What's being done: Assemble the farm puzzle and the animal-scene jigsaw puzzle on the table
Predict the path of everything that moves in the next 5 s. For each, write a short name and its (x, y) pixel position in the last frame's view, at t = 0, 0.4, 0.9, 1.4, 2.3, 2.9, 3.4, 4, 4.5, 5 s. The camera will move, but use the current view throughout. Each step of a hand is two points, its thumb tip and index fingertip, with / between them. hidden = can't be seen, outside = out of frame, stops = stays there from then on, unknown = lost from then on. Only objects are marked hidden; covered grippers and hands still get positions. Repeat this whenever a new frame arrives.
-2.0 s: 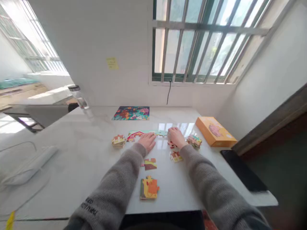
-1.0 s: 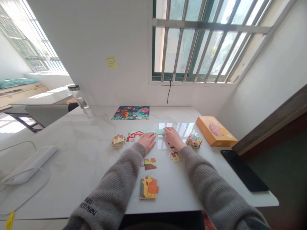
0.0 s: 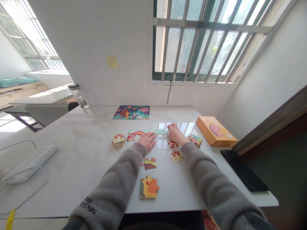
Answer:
brown and pink corner puzzle piece: (142, 164) (142, 164) (142, 164) (142, 164) (142, 164) (141, 164) (138, 165) (132, 166) stops
left hand: (155, 142)/(156, 136) (155, 142)/(156, 136) (154, 141)/(156, 136) (155, 141)/(156, 136) (151, 140)/(154, 137) (147, 171)/(148, 159) (143, 158)/(143, 155) (130, 170)/(133, 162) (117, 147)/(119, 142) (115, 142)/(116, 140)
right hand: (171, 134)/(167, 129) (169, 133)/(164, 130) (164, 137)/(164, 134) (165, 136)/(164, 133) (159, 154)/(155, 149) (152, 168)/(153, 159) (153, 167)/(154, 160) (161, 168)/(160, 161) (161, 165)/(156, 160) (160, 163)/(156, 158)

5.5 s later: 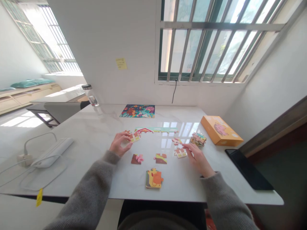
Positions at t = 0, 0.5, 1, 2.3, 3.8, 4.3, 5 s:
brown and yellow-green puzzle piece: (161, 158) (161, 158) (161, 158) hidden (157, 156) (151, 152) (151, 152)
fence puzzle piece: (135, 137) (165, 157) (164, 157) (166, 157) (171, 161) stops
fence puzzle piece: (180, 153) (180, 154) (172, 156) (179, 158) (180, 162) stops
left hand: (131, 142)/(130, 141) (163, 161)/(163, 156) (159, 163)/(163, 152) (162, 161)/(162, 157) (161, 159)/(162, 158) (145, 146)/(147, 147) (123, 138)/(125, 136)
right hand: (187, 149)/(181, 146) (181, 157)/(176, 153) (170, 161)/(168, 158) (180, 161)/(177, 157) (182, 166)/(177, 164) (184, 166)/(180, 165) (185, 163)/(182, 157)

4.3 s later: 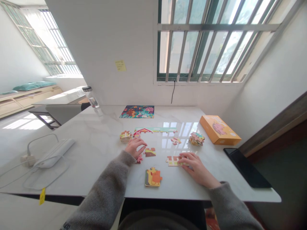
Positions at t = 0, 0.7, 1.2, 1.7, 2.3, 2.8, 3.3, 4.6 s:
brown and yellow-green puzzle piece: (150, 152) (150, 152) (150, 152) (150, 152) (150, 152) (148, 146) (149, 142) (149, 142)
green and yellow fence-end puzzle piece: (126, 135) (127, 134) (126, 135) (126, 135) (131, 138) (137, 143) (140, 146) (160, 158)
left hand: (145, 146)/(146, 147) (123, 138)/(125, 136) (123, 139)/(124, 137) (123, 138)/(124, 137) (131, 141)/(130, 140) (136, 145)/(136, 144) (140, 148)/(139, 147) (160, 161)/(160, 157)
right hand: (183, 165)/(179, 164) (184, 162)/(180, 156) (184, 162)/(180, 155) (184, 161)/(181, 154) (182, 159)/(176, 155) (158, 153)/(148, 153) (167, 148)/(162, 145) (174, 164)/(172, 152)

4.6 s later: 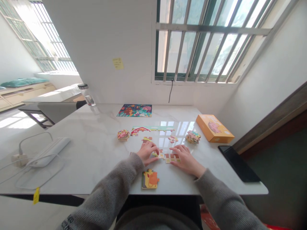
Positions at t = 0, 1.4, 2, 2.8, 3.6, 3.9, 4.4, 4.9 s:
pink pig puzzle piece: (123, 134) (123, 134) (122, 134) (142, 142) (144, 153) (143, 157) stops
left hand: (158, 158)/(158, 155) (158, 161)/(160, 157) (123, 139)/(123, 134) (138, 145)/(141, 141) (138, 148)/(140, 146) (139, 152)/(139, 151) (141, 158)/(141, 154) (123, 137)/(123, 131)
right hand: (172, 161)/(169, 150) (168, 164)/(164, 161) (169, 163)/(164, 160) (164, 157)/(158, 153) (147, 158)/(145, 153) (146, 162)/(142, 158) (145, 161)/(142, 159) (146, 159)/(142, 154)

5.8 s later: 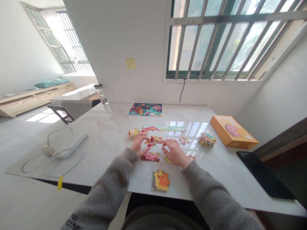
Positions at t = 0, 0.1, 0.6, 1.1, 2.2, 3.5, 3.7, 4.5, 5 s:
red and blue barn puzzle piece: (151, 142) (152, 144) (157, 147) (159, 144) hidden hidden hidden hidden hidden
red and white barn puzzle piece: (133, 132) (133, 132) (133, 132) (133, 132) (139, 130) (154, 144) (156, 143) (143, 137) (143, 137)
left hand: (148, 147)/(148, 142) (151, 149)/(150, 144) (155, 152)/(155, 150) (154, 150)/(155, 140) (139, 135)/(138, 135) (151, 148)/(152, 148) (142, 141)/(145, 138) (139, 145)/(142, 141) (140, 148)/(144, 141)
right hand: (163, 148)/(158, 143) (163, 147)/(158, 141) (161, 145)/(158, 138) (162, 142)/(160, 139) (159, 144)/(157, 141) (158, 150)/(156, 145) (159, 148)/(157, 143) (146, 141)/(144, 139) (146, 140)/(144, 137)

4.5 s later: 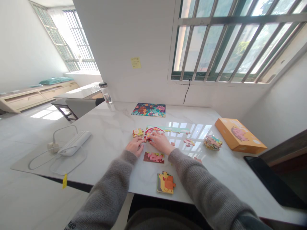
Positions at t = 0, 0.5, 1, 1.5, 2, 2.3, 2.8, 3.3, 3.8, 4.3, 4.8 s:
yellow and peach puzzle piece: (138, 132) (138, 132) (138, 132) (138, 132) (138, 132) (138, 132) (139, 133) (140, 131) (158, 145) stops
left hand: (143, 145)/(146, 141) (144, 148)/(149, 141) (145, 149)/(148, 142) (144, 149)/(147, 142) (144, 148)/(147, 142) (144, 146)/(147, 143) (137, 136)/(137, 133) (137, 135)/(136, 132) (152, 149)/(154, 147) (153, 145)/(155, 145) (155, 148)/(156, 145)
right hand: (150, 142)/(149, 139) (150, 141)/(148, 138) (150, 141)/(147, 138) (150, 140)/(147, 139) (154, 144)/(148, 139) (163, 148)/(160, 146) (166, 149)/(162, 147) (166, 150)/(162, 147) (166, 141)/(162, 138) (163, 144)/(159, 138) (163, 144)/(161, 139)

